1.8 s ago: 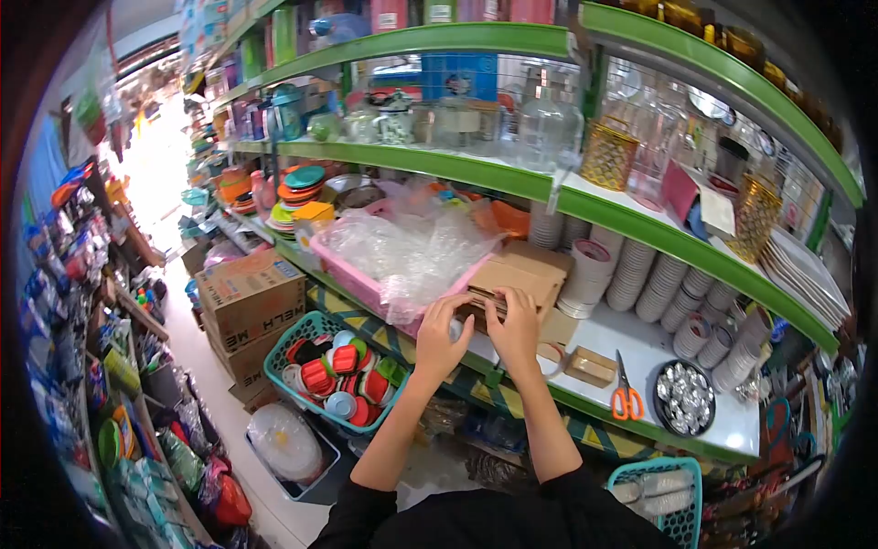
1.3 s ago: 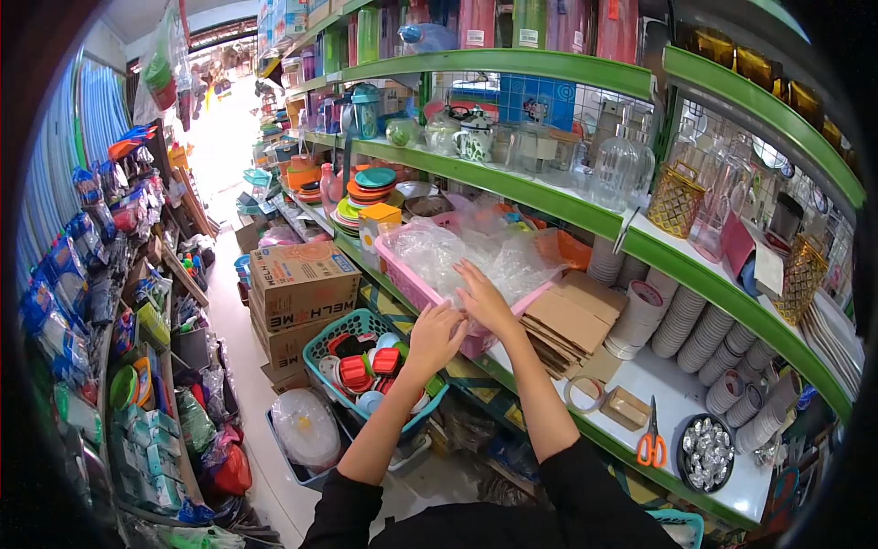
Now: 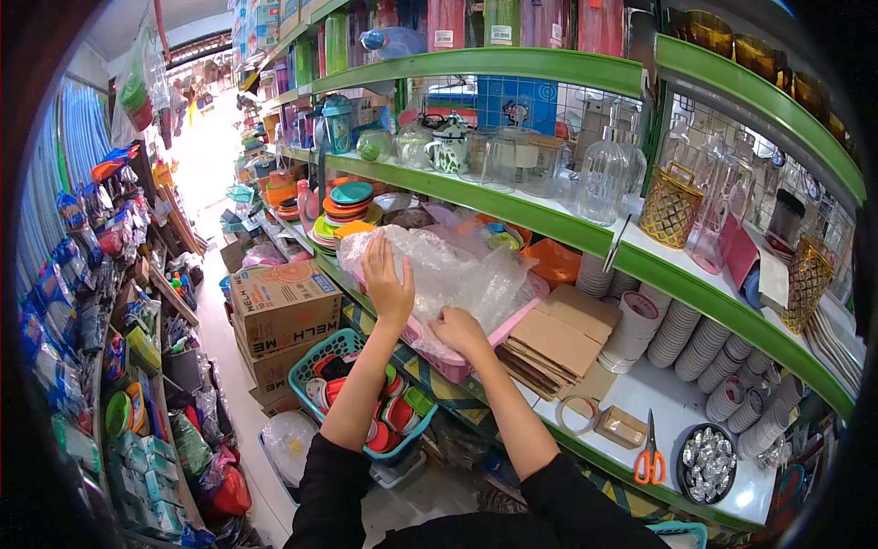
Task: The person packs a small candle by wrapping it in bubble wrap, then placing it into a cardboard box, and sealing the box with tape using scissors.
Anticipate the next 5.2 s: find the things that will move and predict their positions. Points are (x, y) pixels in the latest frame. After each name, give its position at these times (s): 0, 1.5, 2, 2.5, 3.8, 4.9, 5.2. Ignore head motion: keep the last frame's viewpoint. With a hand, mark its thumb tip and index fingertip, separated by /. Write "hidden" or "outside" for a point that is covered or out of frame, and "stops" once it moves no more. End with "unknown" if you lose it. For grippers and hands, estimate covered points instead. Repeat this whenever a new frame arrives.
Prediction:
bubble wrap sheet: (418, 274) (432, 291) (390, 266) (340, 267) (401, 346) (370, 378) (402, 351)
left hand: (406, 260)/(388, 238) (400, 288)/(394, 280) (359, 266)/(356, 260) (276, 267)/(276, 252) (362, 382)/(377, 334) (315, 344)/(290, 304) (351, 374)/(323, 315)
right hand: (432, 323)/(443, 324) (439, 329)/(458, 320) (443, 328)/(468, 309) (450, 311)/(455, 302) (430, 346)/(430, 307) (405, 344)/(401, 349) (430, 331)/(423, 344)

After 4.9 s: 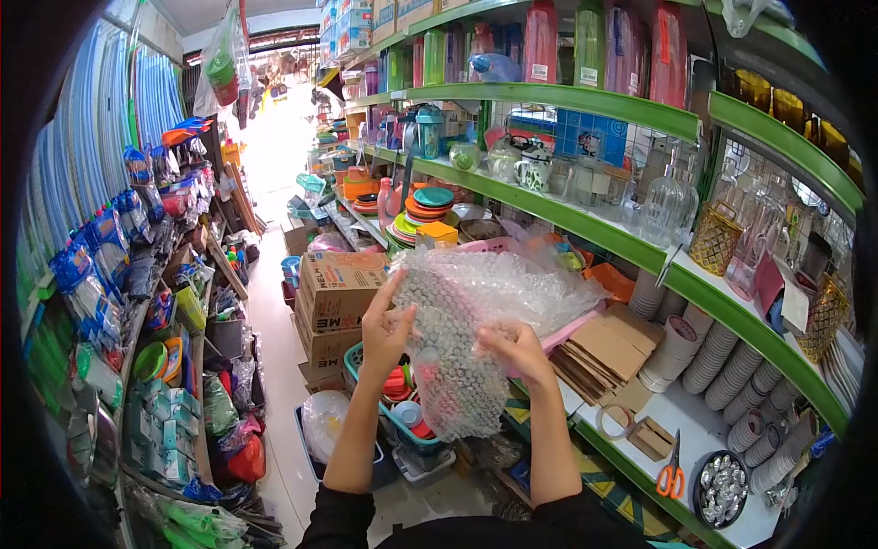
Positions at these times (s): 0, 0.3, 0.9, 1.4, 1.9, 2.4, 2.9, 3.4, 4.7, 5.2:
bubble wrap sheet: (453, 350) (482, 332) (507, 358) (607, 379) (684, 408) (677, 424) (674, 413) (666, 412) (658, 407) (656, 407)
left hand: (415, 309)/(400, 272) (442, 341)/(421, 289) (474, 317)/(462, 314) (588, 365)/(592, 311) (664, 398)/(680, 349) (672, 391)/(684, 362) (679, 447)/(701, 417) (662, 416)/(670, 413) (646, 413)/(655, 407) (643, 412)/(649, 408)
right hand: (492, 321)/(486, 327) (513, 315)/(505, 326) (548, 355)/(543, 355) (647, 378)/(642, 372) (718, 408)/(741, 383) (694, 440)/(709, 425) (703, 431)/(717, 414) (669, 444)/(674, 436) (653, 450)/(658, 421) (643, 450)/(656, 423)

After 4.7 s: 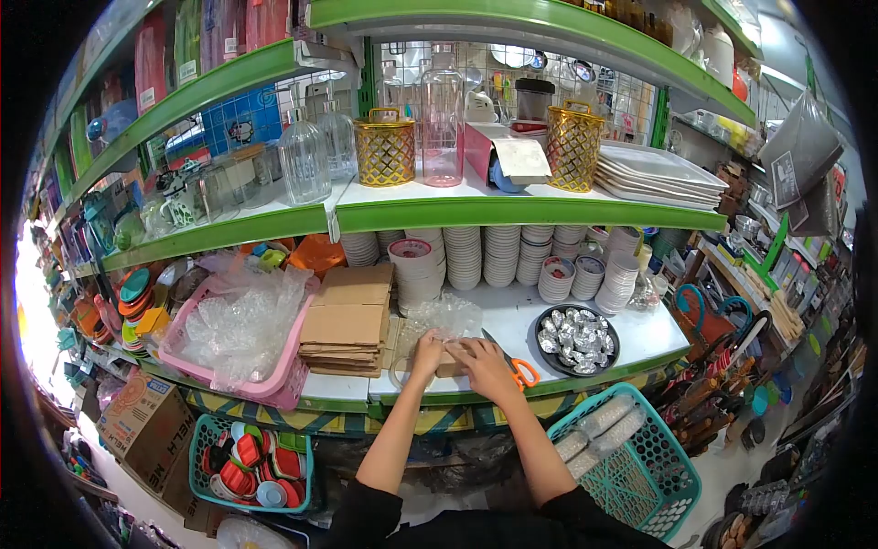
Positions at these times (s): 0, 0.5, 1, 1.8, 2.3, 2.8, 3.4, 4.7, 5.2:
bubble wrap sheet: (444, 327) (445, 325) (443, 326) (446, 325) (453, 336) (463, 346) (467, 352) (467, 363) (465, 351)
small cardboard box: (453, 364) (453, 364) (455, 365) (490, 360) (483, 367) (494, 339) (508, 339) (468, 361) (466, 360)
left hand: (437, 341)/(442, 329) (436, 339)/(440, 330) (436, 340)/(438, 331) (443, 339)/(443, 310) (458, 366)/(467, 339) (453, 389)/(466, 362) (461, 402)/(478, 374) (477, 419)/(491, 402) (478, 388)/(486, 381)
right hand: (469, 371)/(448, 347) (461, 376)/(449, 348) (456, 379)/(454, 353) (485, 377)/(492, 356) (469, 375)/(475, 356) (490, 327)/(480, 317) (512, 352)/(515, 332) (473, 375)/(470, 351) (475, 369)/(470, 354)

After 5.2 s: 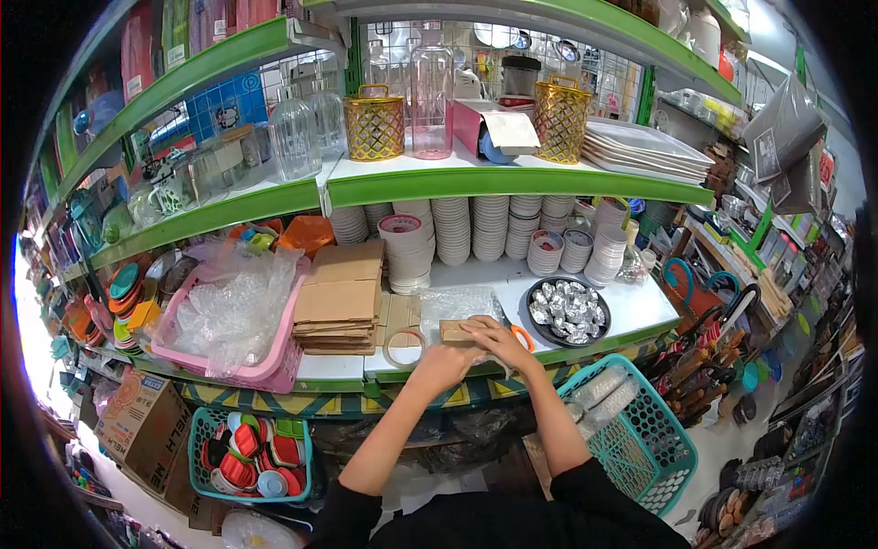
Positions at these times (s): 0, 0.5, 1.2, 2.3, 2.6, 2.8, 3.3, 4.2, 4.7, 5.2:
orange-handled scissors: (513, 331) (513, 331) (513, 331) (513, 331) (509, 324) (513, 327) (523, 326) (536, 329) stops
left hand: (473, 360)/(482, 352) (476, 319)/(471, 316) (479, 348)/(481, 336) (467, 355)/(476, 336) (465, 354)/(475, 336) (467, 354)/(475, 334) (464, 355)/(473, 330) (464, 347)/(468, 329) (466, 346)/(466, 325) (469, 344)/(462, 324)
right hand: (470, 341)/(463, 326) (485, 330)/(477, 327) (478, 334)/(471, 320) (489, 324)/(485, 308) (505, 326)/(506, 316) (503, 346)/(507, 331) (512, 349)/(516, 337) (474, 339)/(472, 323) (471, 340)/(473, 320) (472, 337)/(481, 323)

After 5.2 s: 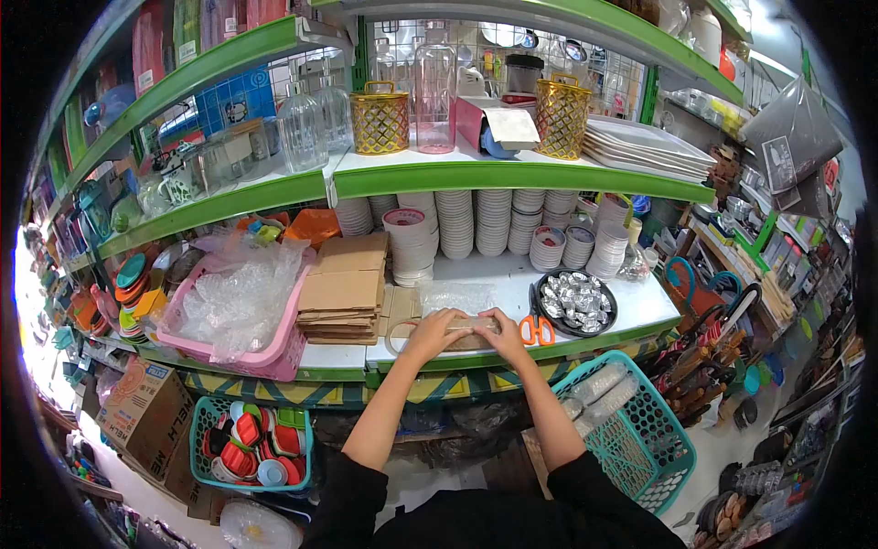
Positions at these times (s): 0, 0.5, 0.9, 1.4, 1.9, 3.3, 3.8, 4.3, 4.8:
left hand: (469, 335)/(463, 316) (470, 327)/(452, 322) (463, 316)/(450, 316) (468, 320)/(460, 323) unknown
right hand: (473, 329)/(482, 316) (476, 322)/(485, 323) (474, 321)/(490, 330) (474, 313)/(485, 319) (478, 297)/(479, 285) (477, 329)/(478, 321) (477, 314)/(488, 324) (477, 328)/(482, 320) (482, 317)/(482, 324)

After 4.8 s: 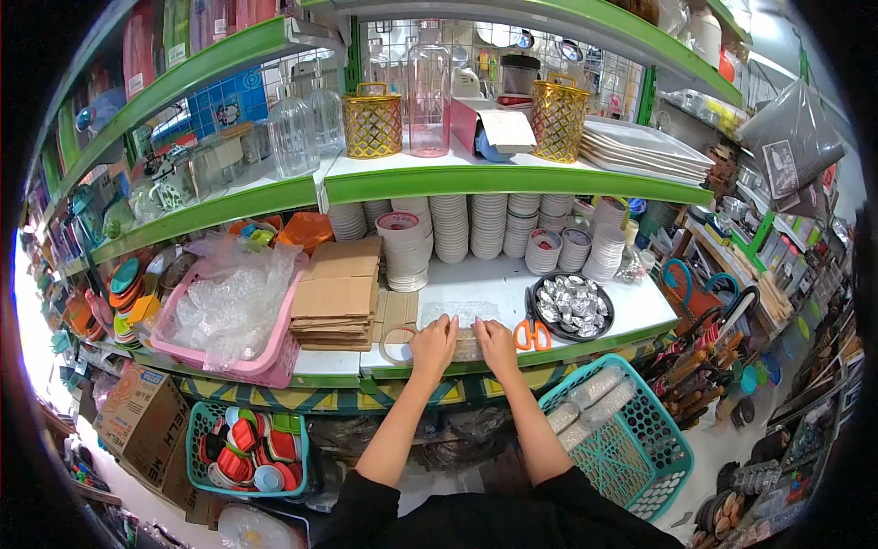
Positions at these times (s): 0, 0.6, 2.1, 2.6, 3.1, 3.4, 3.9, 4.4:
bubble wrap sheet: (461, 329) (460, 328) (459, 331) (462, 329) (462, 323) (485, 322) (556, 331) (596, 378)
small cardboard box: (462, 344) (460, 333) (461, 333) (464, 331) (471, 326) (489, 329) (555, 338) (593, 383)
left hand: (456, 321)/(447, 327) (447, 309)/(437, 323) (447, 306)/(440, 318) (451, 327)/(437, 318) (473, 326)/(464, 329) (485, 326)/(479, 322) (555, 334)/(546, 322) (597, 372)/(595, 366)
right hand: (477, 323)/(477, 329) (474, 320)/(477, 320) (473, 317)/(482, 321) (484, 304)/(486, 321) (501, 307)/(495, 331) (519, 323)/(504, 331) (581, 344)/(569, 334) (606, 386)/(600, 378)

